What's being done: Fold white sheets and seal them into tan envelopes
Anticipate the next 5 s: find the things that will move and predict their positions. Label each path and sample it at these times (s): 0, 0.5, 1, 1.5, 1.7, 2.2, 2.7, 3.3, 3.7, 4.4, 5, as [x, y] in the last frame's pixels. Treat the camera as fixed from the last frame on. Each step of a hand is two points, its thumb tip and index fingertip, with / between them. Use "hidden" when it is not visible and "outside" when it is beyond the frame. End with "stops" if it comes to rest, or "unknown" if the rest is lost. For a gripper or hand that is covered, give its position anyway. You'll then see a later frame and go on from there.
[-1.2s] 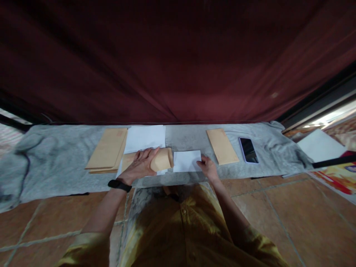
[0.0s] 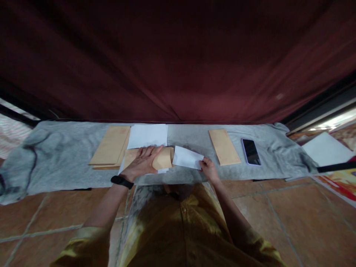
folded white sheet: [188, 158] [185, 159] [183, 159] [178, 157] [178, 157] [178, 159] [177, 160] [176, 160] [174, 160] hidden hidden
left hand: [155, 170]/[161, 147] [155, 170]/[161, 147] [154, 170]/[161, 147] [155, 170]/[161, 147] [155, 170]/[161, 147] [156, 172]/[163, 148] [157, 173]/[163, 148] [156, 173]/[164, 149] [156, 173]/[163, 149] [157, 173]/[164, 150] [157, 173]/[164, 154]
right hand: [200, 162]/[197, 162] [199, 162]/[197, 165] [197, 162]/[195, 164] [188, 159]/[189, 161] [187, 159]/[188, 161] [185, 159]/[186, 162] [186, 159]/[185, 162] [178, 161]/[176, 163] stops

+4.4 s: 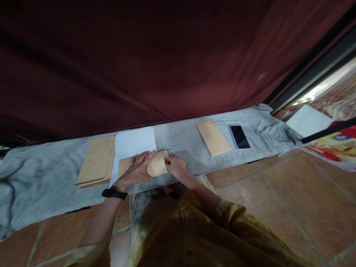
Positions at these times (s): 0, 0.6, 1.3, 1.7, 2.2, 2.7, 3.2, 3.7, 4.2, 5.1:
tan envelope: [144, 166] [143, 166] [143, 168] [143, 168] [144, 168] [144, 168] [175, 141] [177, 144] stops
left hand: [151, 178]/[153, 153] [151, 178]/[155, 157] [161, 177]/[162, 163] [163, 176]/[163, 162] [167, 176]/[167, 164] [167, 176]/[167, 164] [165, 172]/[161, 158] [177, 167]/[179, 161] [174, 167]/[179, 163] [173, 168]/[179, 163]
right hand: [167, 162]/[166, 162] [168, 162]/[167, 162] [168, 162]/[168, 162] [169, 162]/[168, 163] [171, 158]/[169, 159] [164, 153]/[163, 153] [186, 154]/[190, 156] [191, 161]/[191, 155] [188, 163]/[185, 159] [188, 162]/[186, 159]

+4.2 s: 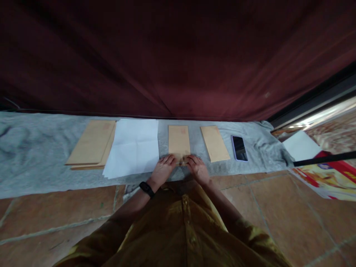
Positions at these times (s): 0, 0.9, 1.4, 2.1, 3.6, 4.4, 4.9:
left hand: [172, 165]/[177, 162] [171, 167]/[178, 163] [176, 166]/[177, 162] [173, 166]/[175, 164] [172, 163]/[172, 163] [181, 171]/[184, 164] [184, 171]/[187, 162]

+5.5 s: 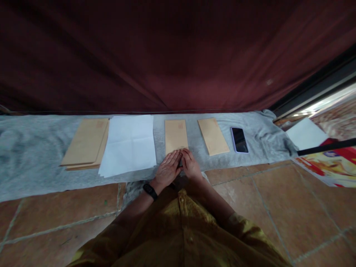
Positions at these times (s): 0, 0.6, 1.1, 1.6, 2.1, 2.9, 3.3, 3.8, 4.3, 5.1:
left hand: [181, 168]/[181, 155] [178, 169]/[177, 156] [180, 169]/[184, 158] [175, 170]/[175, 156] [177, 172]/[173, 156] [172, 170]/[170, 157] [167, 158]/[165, 151] [169, 156]/[168, 155] [177, 156]/[174, 159] [182, 160]/[179, 162]
right hand: [183, 159]/[180, 151] [182, 166]/[181, 155] [176, 162]/[174, 151] [172, 168]/[171, 155] [182, 169]/[182, 156] [175, 170]/[174, 158] [173, 170]/[174, 158] [174, 170]/[174, 158] [179, 161]/[177, 151] [184, 156]/[185, 161]

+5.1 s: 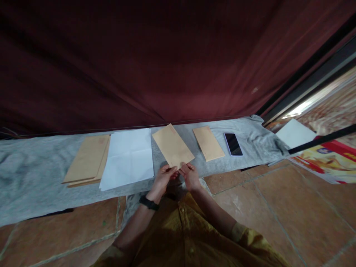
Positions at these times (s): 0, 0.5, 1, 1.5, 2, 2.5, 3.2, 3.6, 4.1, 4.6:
left hand: [179, 167]/[177, 169] [176, 168]/[172, 171] [173, 167]/[170, 170] [170, 168]/[169, 170] [169, 168]/[168, 168] [168, 168]/[166, 166] [168, 168]/[163, 164] [168, 170]/[170, 162] [172, 175]/[177, 167] [176, 177]/[179, 170]
right hand: [182, 163]/[182, 168] [186, 162]/[189, 166] [185, 163]/[186, 164] [186, 169]/[183, 161] [178, 178]/[175, 169] [178, 179]/[176, 168] [180, 178]/[178, 168] stops

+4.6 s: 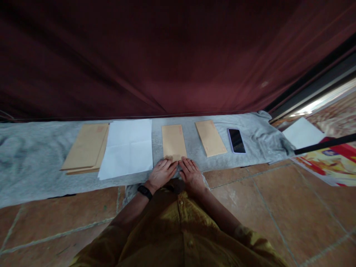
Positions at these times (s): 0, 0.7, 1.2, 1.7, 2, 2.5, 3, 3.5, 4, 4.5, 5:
left hand: [175, 170]/[178, 164] [174, 170]/[176, 165] [172, 171]/[176, 163] [172, 171]/[176, 163] [169, 172]/[173, 163] [171, 171]/[173, 162] [180, 171]/[182, 160] [179, 172]/[180, 160] [175, 173]/[175, 161] [170, 173]/[169, 161] [180, 173]/[181, 161]

